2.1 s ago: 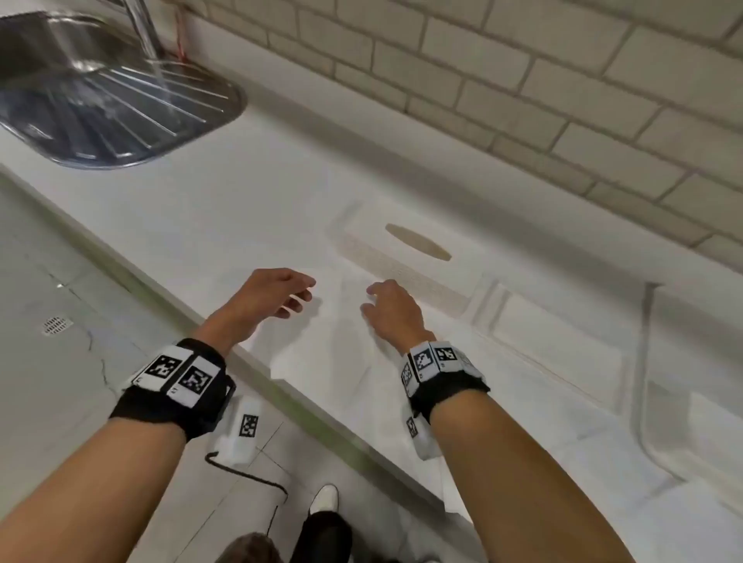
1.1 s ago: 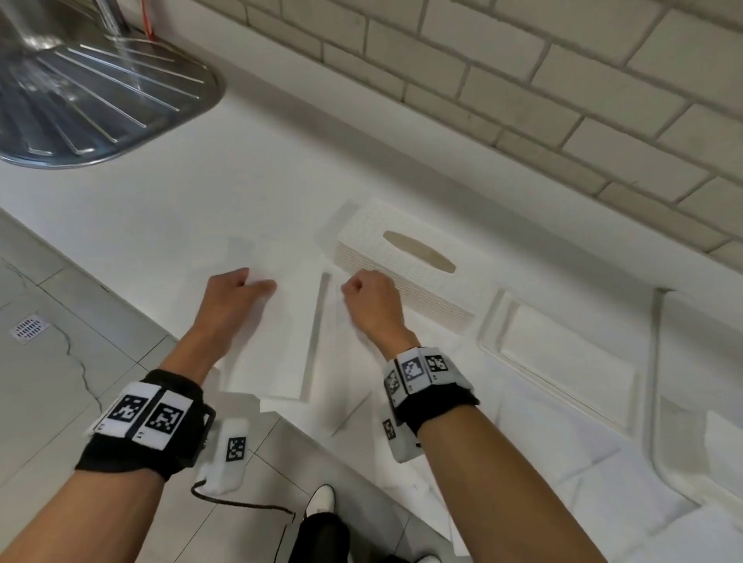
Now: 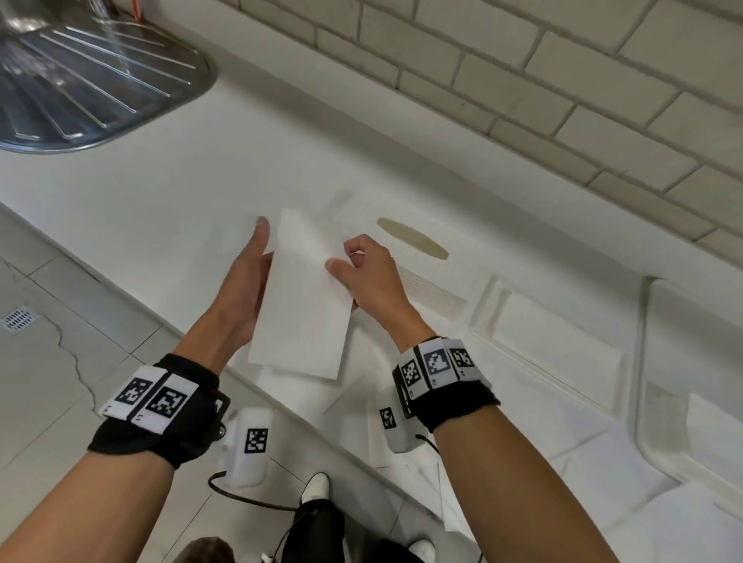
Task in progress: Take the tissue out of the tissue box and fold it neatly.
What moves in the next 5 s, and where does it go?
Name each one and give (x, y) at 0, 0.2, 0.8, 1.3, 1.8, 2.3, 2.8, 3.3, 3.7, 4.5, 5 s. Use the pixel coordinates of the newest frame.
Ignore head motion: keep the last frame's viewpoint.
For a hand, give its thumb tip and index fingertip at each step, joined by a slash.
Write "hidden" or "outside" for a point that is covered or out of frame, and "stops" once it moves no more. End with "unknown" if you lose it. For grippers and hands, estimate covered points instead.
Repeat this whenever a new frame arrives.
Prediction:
stack of folded white tissues: (290, 304) (294, 310) (288, 298) (285, 297) (363, 321) (335, 314) (355, 292) (396, 301) (400, 302) (392, 312) (413, 319)
left hand: (281, 230)/(318, 257) (291, 281)/(293, 280) (280, 273)/(281, 269) (278, 270)/(283, 266) (357, 284)/(358, 282) (321, 286)/(328, 286) (347, 268)/(357, 263) (391, 285)/(387, 266) (405, 318)/(389, 272) (383, 313)/(382, 286) (368, 316)/(363, 301)
right hand: (327, 258)/(338, 251) (342, 290)/(343, 276) (353, 347)/(327, 330) (358, 253)/(362, 250) (390, 283)/(389, 292) (407, 346)/(411, 326) (413, 275)/(418, 266) (402, 296)/(410, 270) (395, 312)/(405, 280) (402, 311)/(405, 290) (456, 291)/(453, 283)

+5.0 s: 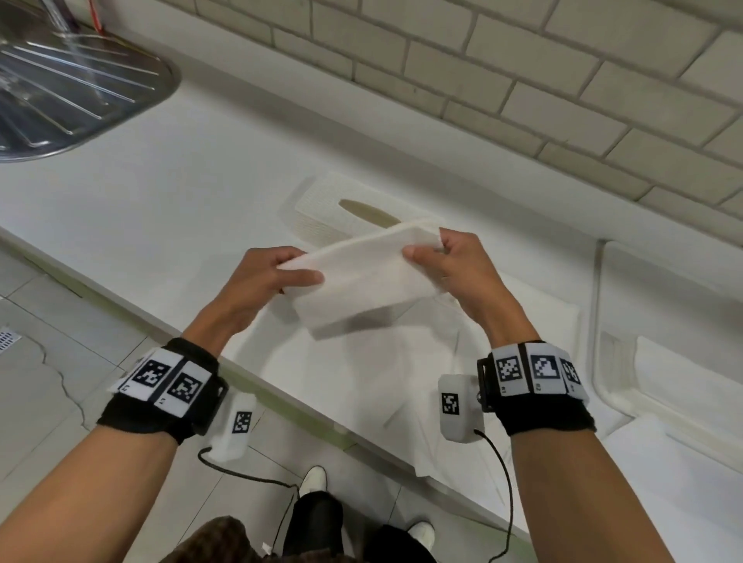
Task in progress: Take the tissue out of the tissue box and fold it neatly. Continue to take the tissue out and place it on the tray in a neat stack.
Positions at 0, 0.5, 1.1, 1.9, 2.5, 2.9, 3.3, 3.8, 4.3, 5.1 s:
stack of folded white tissues: (365, 276) (345, 278) (336, 292) (374, 280) (539, 290) (527, 303) stops
stack of folded white tissues: hidden hidden hidden hidden hidden hidden hidden (362, 359) (362, 359) (409, 262)
left hand: (325, 279)/(321, 267) (305, 283)/(306, 268) (291, 297)/(294, 279) (316, 265)/(319, 253) (485, 270)/(487, 257) (484, 279)/(470, 262) (487, 270)/(475, 257) (381, 273)/(383, 271) (356, 289)/(365, 284) (379, 244)/(396, 253)
right hand: (405, 250)/(402, 243) (385, 286)/(386, 277) (380, 307)/(374, 291) (426, 284)/(420, 277) (588, 298)/(591, 295) (573, 317)/(572, 319) (576, 314)/(590, 307) (410, 348)/(400, 314) (384, 353)/(362, 319) (430, 256)/(430, 244)

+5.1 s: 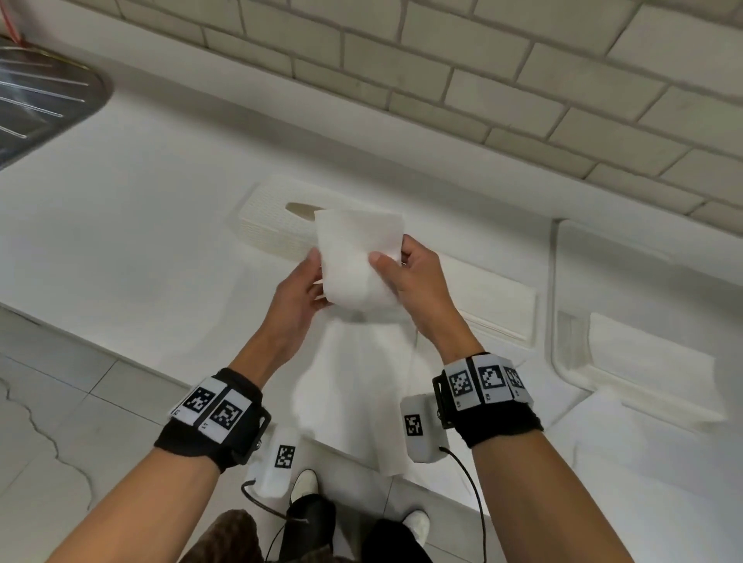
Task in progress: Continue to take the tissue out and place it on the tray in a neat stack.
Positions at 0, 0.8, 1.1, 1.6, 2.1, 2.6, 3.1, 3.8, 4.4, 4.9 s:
stack of folded white tissues: (359, 261) (335, 304) (316, 273) (378, 307) (366, 320) (363, 309) (396, 320) (347, 310) (338, 285) (406, 308)
left hand: (317, 248)/(341, 254) (325, 279)/(327, 272) (301, 245)/(306, 238) (374, 250)/(397, 255) (364, 286)/(368, 287) (354, 274)/(358, 270) (386, 254)/(411, 264) (340, 275)/(343, 267) (329, 265)/(332, 251) (394, 254)/(417, 260)
right hand: (371, 256)/(372, 243) (391, 340)/(386, 318) (400, 300)/(392, 292) (406, 252)/(401, 246) (451, 350)/(485, 336) (450, 321)/(453, 316) (421, 269)/(426, 263) (398, 384)/(392, 358) (414, 328)/(415, 327) (431, 263)/(435, 274)

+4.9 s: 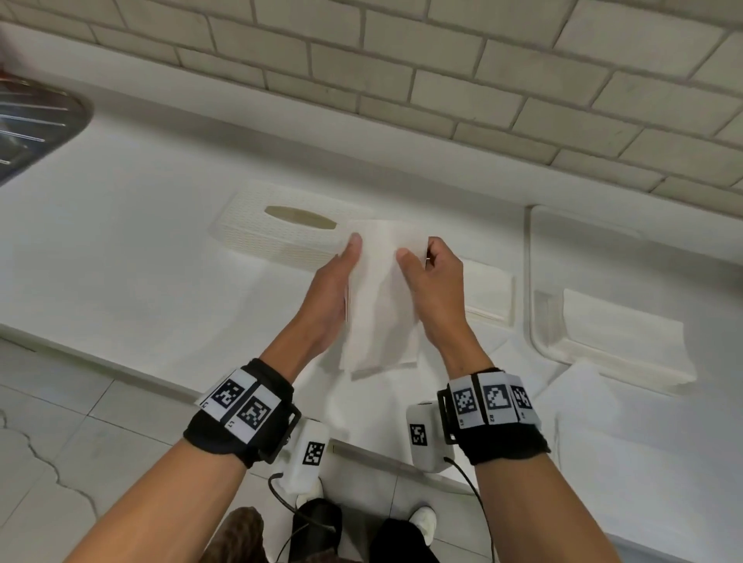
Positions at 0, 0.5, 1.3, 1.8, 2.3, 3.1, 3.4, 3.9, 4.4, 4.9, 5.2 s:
stack of folded white tissues: (383, 296) (386, 282) (385, 292) (389, 290) (384, 307) (385, 313) (387, 313) (384, 315) (413, 300) (498, 245) (491, 249)
left hand: (363, 242)/(387, 246) (374, 283)/(374, 265) (380, 307)/(373, 267) (378, 294)/(371, 266) (388, 300)/(392, 284) (338, 310)/(340, 295) (336, 315)/(339, 291) (331, 317)/(336, 298) (351, 294)/(349, 289) (426, 248)/(420, 235) (420, 259)/(419, 254)
right hand: (400, 249)/(405, 259) (395, 278)/(392, 266) (386, 294)/(390, 275) (386, 287)/(392, 270) (402, 287)/(398, 283) (426, 328)/(423, 309) (420, 331)/(422, 312) (420, 332)/(419, 319) (450, 317)/(447, 321) (515, 267)/(527, 261) (504, 279)/(515, 273)

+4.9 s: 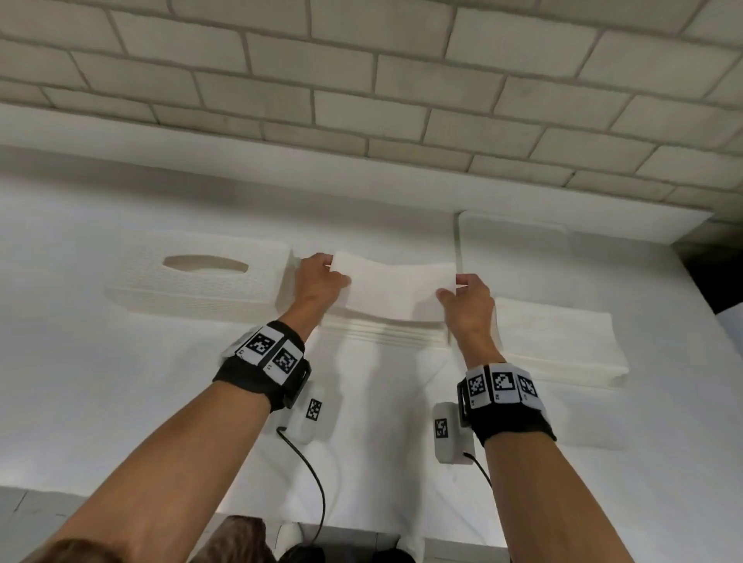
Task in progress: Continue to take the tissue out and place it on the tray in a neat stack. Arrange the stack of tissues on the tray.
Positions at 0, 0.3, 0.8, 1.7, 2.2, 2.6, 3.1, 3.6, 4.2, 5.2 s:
stack of folded white tissues: (392, 289) (390, 297) (375, 302) stops
stack of folded white tissues: hidden hidden hidden (423, 444) (434, 375) (383, 322) (383, 343) (442, 372) (412, 364) (500, 406)
left hand: (348, 279)/(341, 265) (346, 290)/(346, 284) (345, 280)/(330, 268) (390, 356)/(393, 353) (429, 342)/(432, 338) (383, 298)/(380, 286) (370, 313)/(377, 311) (425, 315)/(445, 320) (412, 335)/(417, 327) (541, 386)/(539, 378)
right hand: (442, 286)/(454, 276) (436, 297)/(447, 288) (445, 302)/(456, 291) (430, 425)/(427, 403) (478, 332)/(467, 334) (441, 447)/(433, 404) (444, 427)/(438, 410) (469, 331)/(472, 323) (452, 419)/(482, 394) (536, 379)/(557, 344)

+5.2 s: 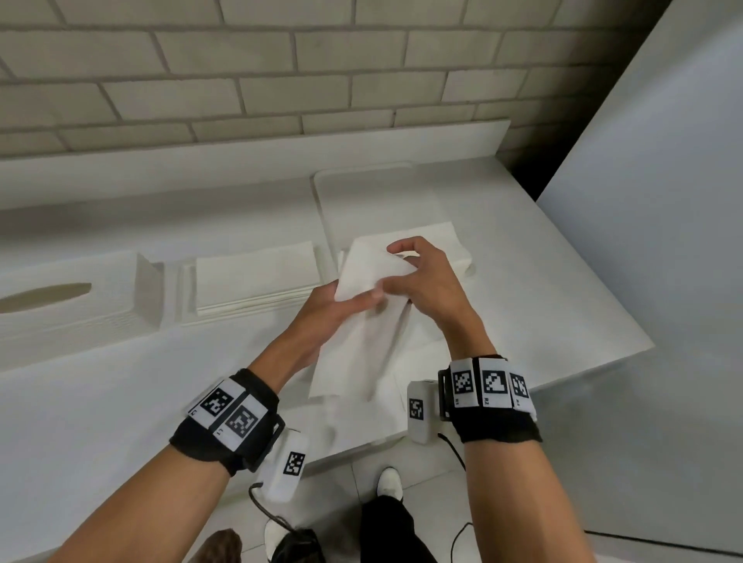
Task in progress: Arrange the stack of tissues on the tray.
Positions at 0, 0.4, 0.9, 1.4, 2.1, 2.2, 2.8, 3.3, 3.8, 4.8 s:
stack of folded white tissues: (360, 319) (366, 312) (337, 314) (330, 301) (321, 321) (319, 321) (292, 315) (299, 296) (300, 298) (292, 283)
left hand: (377, 287)/(382, 285) (372, 290)/(370, 277) (326, 276)/(334, 272) (324, 269)/(333, 269) (291, 265)/(323, 266) (304, 275)/(325, 274) (279, 291)/(273, 282) (297, 288)/(283, 271) (286, 290)/(284, 273) (279, 283)/(289, 286)
right hand: (377, 286)/(387, 252) (483, 334)/(487, 322) (470, 354)/(497, 337) (388, 311)/(373, 300) (332, 281)/(316, 260) (328, 280)/(315, 255) (302, 289)/(298, 282) (295, 285)/(290, 276) (306, 283)/(302, 284) (290, 273)/(292, 280)

